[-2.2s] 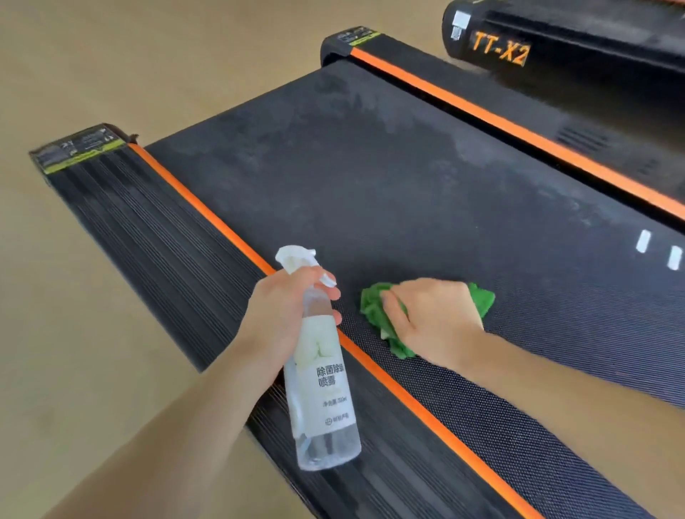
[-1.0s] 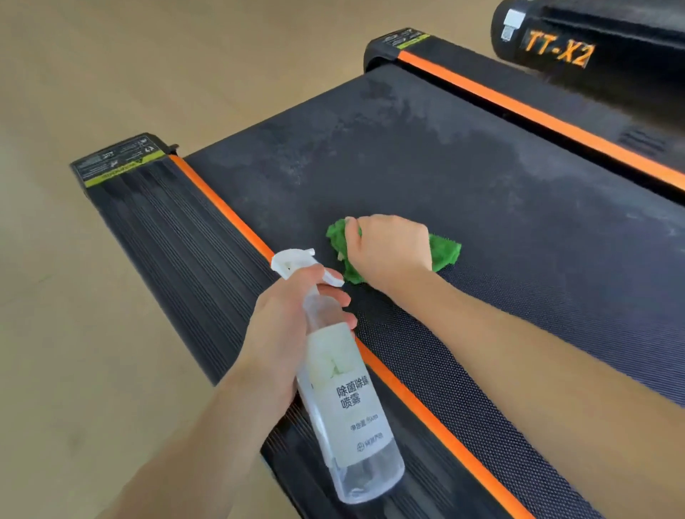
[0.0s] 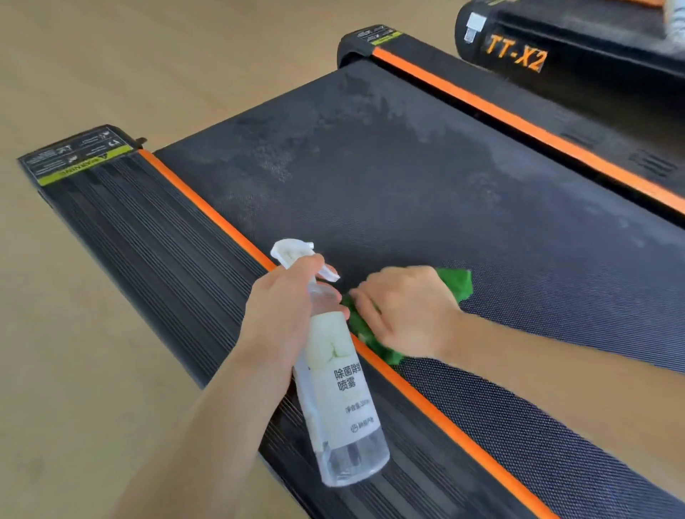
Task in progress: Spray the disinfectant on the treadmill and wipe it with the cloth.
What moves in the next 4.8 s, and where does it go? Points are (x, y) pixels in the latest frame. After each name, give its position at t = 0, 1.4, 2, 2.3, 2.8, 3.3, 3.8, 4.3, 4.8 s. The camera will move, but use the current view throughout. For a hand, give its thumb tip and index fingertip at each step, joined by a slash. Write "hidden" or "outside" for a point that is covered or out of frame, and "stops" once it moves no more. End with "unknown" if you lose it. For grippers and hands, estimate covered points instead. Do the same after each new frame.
clear spray bottle with white label: (335, 366) (332, 373) (334, 376) (331, 372) (270, 345) (272, 341) (211, 298) (202, 291) (211, 293)
green cloth: (405, 310) (439, 224) (422, 222) (439, 337) (344, 254) (288, 205) (348, 264) (305, 228) (247, 186)
left hand: (328, 264)/(341, 280) (322, 270)/(335, 287) (318, 267)/(334, 290) (323, 270)/(338, 287) (261, 253)/(272, 270) (258, 249)/(265, 258) (201, 211)/(216, 232) (199, 207)/(215, 228) (200, 208)/(210, 222)
right hand: (355, 285)/(378, 308) (412, 190)/(418, 218) (392, 186)/(400, 213) (391, 347)/(419, 364) (311, 225)/(332, 252) (244, 179)/(265, 207) (295, 256)/(320, 282) (257, 229)/(284, 252) (202, 168)/(224, 193)

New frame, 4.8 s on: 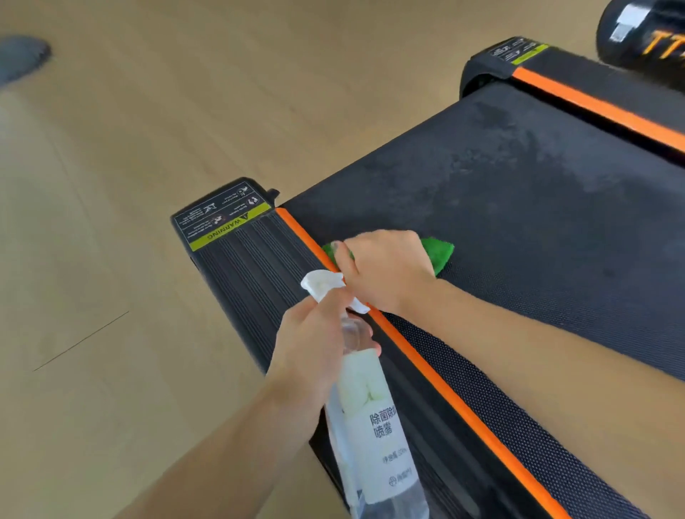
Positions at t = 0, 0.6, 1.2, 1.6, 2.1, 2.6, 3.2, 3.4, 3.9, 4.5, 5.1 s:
clear spray bottle with white label: (367, 407) (352, 363) (353, 362) (355, 361) (353, 363) (354, 362) (352, 362) (352, 361) (355, 358) (320, 318) (319, 295)
green cloth: (390, 258) (372, 211) (415, 204) (444, 234) (448, 297) (469, 328) (479, 341) (506, 231) (441, 296) (417, 281) (416, 285)
left hand: (351, 295)/(363, 314) (342, 259)/(357, 276) (349, 266)/(354, 277) (350, 263)/(362, 279) (352, 263)/(364, 280) (354, 265)/(363, 279) (353, 262)/(362, 280) (355, 263)/(362, 280) (349, 255)/(361, 275) (314, 223)/(319, 239) (317, 201)/(317, 216)
right hand: (343, 236)/(364, 264) (338, 178)/(353, 208) (380, 171)/(395, 204) (404, 205)/(425, 232) (412, 274)/(435, 292) (419, 325)/(445, 346) (433, 324)/(457, 348) (467, 193)/(480, 225) (404, 265)/(428, 288) (363, 259)/(392, 283) (369, 258)/(389, 287)

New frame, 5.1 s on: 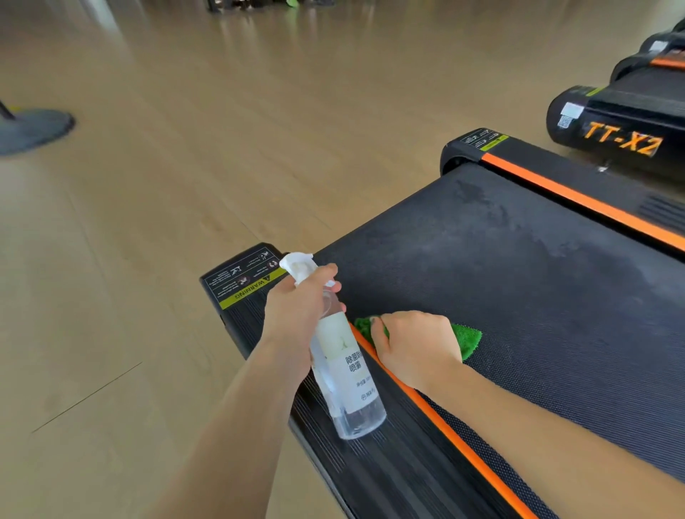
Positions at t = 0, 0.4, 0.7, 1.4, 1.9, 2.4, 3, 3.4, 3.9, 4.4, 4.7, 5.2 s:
clear spray bottle with white label: (337, 349) (312, 338) (310, 336) (337, 334) (317, 347) (328, 350) (330, 350) (324, 348) (327, 349) (326, 348) (322, 350) (288, 252)
green cloth: (417, 338) (418, 338) (417, 337) (419, 337) (379, 277) (398, 319) (386, 309) (339, 262) (371, 258) (407, 330) (367, 249) (384, 203)
left hand: (336, 270)/(335, 281) (296, 259)/(292, 276) (294, 254)/(289, 272) (331, 257)/(325, 270) (298, 273)/(305, 287) (303, 275)/(311, 291) (298, 275)/(312, 293) (296, 277)/(312, 295) (299, 278)/(311, 299) (298, 278)/(315, 292) (302, 274)/(316, 293) (288, 185)/(294, 199)
right hand: (376, 314)/(394, 339) (375, 313)/(390, 339) (375, 313)/(390, 338) (376, 313)/(394, 340) (348, 252)/(366, 272) (366, 311)/(389, 327) (352, 306)/(373, 327) (301, 245)/(318, 265) (342, 234)/(356, 255) (375, 316)/(394, 340) (344, 222)/(350, 244) (383, 185)/(399, 201)

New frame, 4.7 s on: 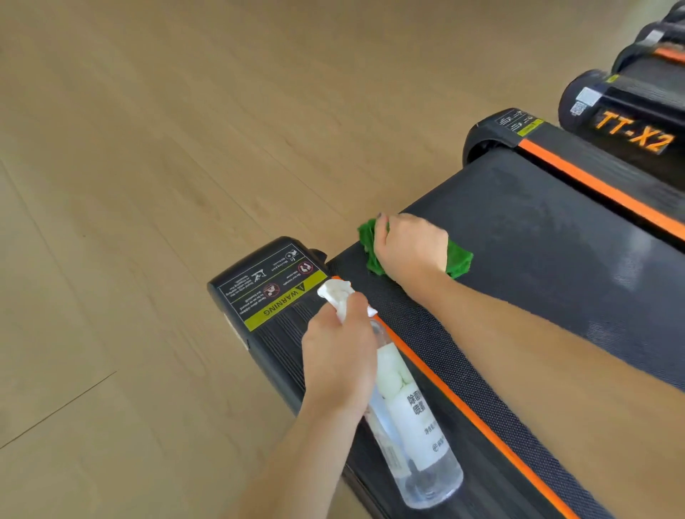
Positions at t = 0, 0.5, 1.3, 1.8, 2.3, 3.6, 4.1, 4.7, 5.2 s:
clear spray bottle with white label: (396, 396) (345, 263) (371, 207) (387, 219) (378, 232) (397, 236) (392, 231) (390, 220) (376, 206)
green cloth: (412, 250) (450, 199) (433, 239) (431, 298) (455, 253) (462, 311) (459, 287) (468, 291) (514, 270)
left hand: (362, 292)/(378, 317) (342, 170)/(352, 192) (392, 145)/(391, 162) (433, 163)/(432, 181) (423, 172)/(421, 189) (444, 178)/(442, 193) (437, 167)/(437, 183) (434, 159)/(434, 174) (420, 146)/(418, 161)
right hand: (385, 216)/(391, 242) (454, 177)/(466, 197) (395, 219)/(415, 228) (392, 271)/(411, 288) (428, 219)/(436, 241) (458, 266)/(469, 293) (451, 241)/(460, 265) (461, 247)/(469, 272) (512, 224)/(516, 250)

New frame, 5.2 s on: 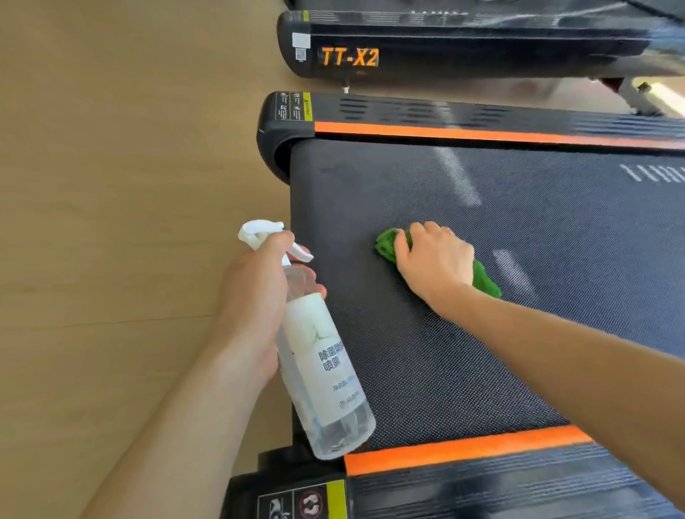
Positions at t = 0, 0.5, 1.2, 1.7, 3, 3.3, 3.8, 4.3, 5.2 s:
clear spray bottle with white label: (316, 345) (297, 339) (294, 334) (297, 341) (282, 340) (279, 343) (266, 337) (268, 337) (286, 344)
green cloth: (436, 261) (358, 267) (348, 254) (371, 325) (349, 242) (340, 251) (333, 284) (339, 286) (372, 335)
left hand: (294, 235)/(311, 256) (274, 233)/(294, 250) (279, 231)/(296, 248) (307, 249)/(309, 265) (282, 252)/(283, 260) (280, 260)/(280, 265) (264, 254)/(267, 259) (266, 253)/(267, 259) (292, 257)/(291, 269)
right hand: (403, 225)/(417, 240) (303, 245)/(325, 255) (289, 240)/(305, 242) (314, 337)/(323, 338) (310, 225)/(330, 237) (292, 244)/(315, 246) (281, 303)/(300, 299) (278, 292)/(300, 290) (299, 346)/(327, 342)

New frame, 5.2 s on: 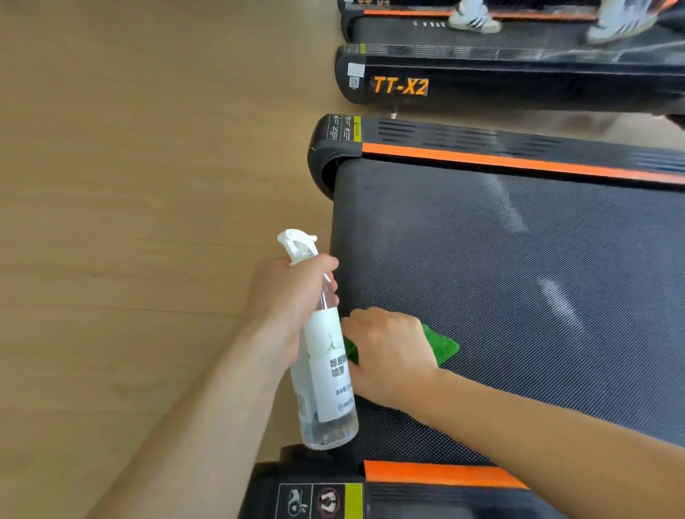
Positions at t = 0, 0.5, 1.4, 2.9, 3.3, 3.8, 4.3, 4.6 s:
clear spray bottle with white label: (319, 342) (312, 364) (321, 353) (339, 349) (347, 309) (407, 186) (381, 175) (348, 149)
green cloth: (401, 347) (398, 345) (399, 318) (434, 247) (421, 338) (436, 288) (460, 233) (403, 238)
left hand: (333, 262)/(331, 273) (352, 269)/(344, 294) (350, 261)/(346, 288) (360, 259)/(360, 282) (347, 235)/(359, 247) (419, 141)/(420, 151) (416, 154)/(412, 161) (398, 139)/(391, 142)
right hand: (330, 349)/(357, 348) (333, 338)/(355, 340) (359, 298)/(382, 305) (401, 220)/(417, 238) (373, 329)/(394, 338) (392, 266)/(406, 278) (452, 205)/(457, 223) (389, 213)/(393, 234)

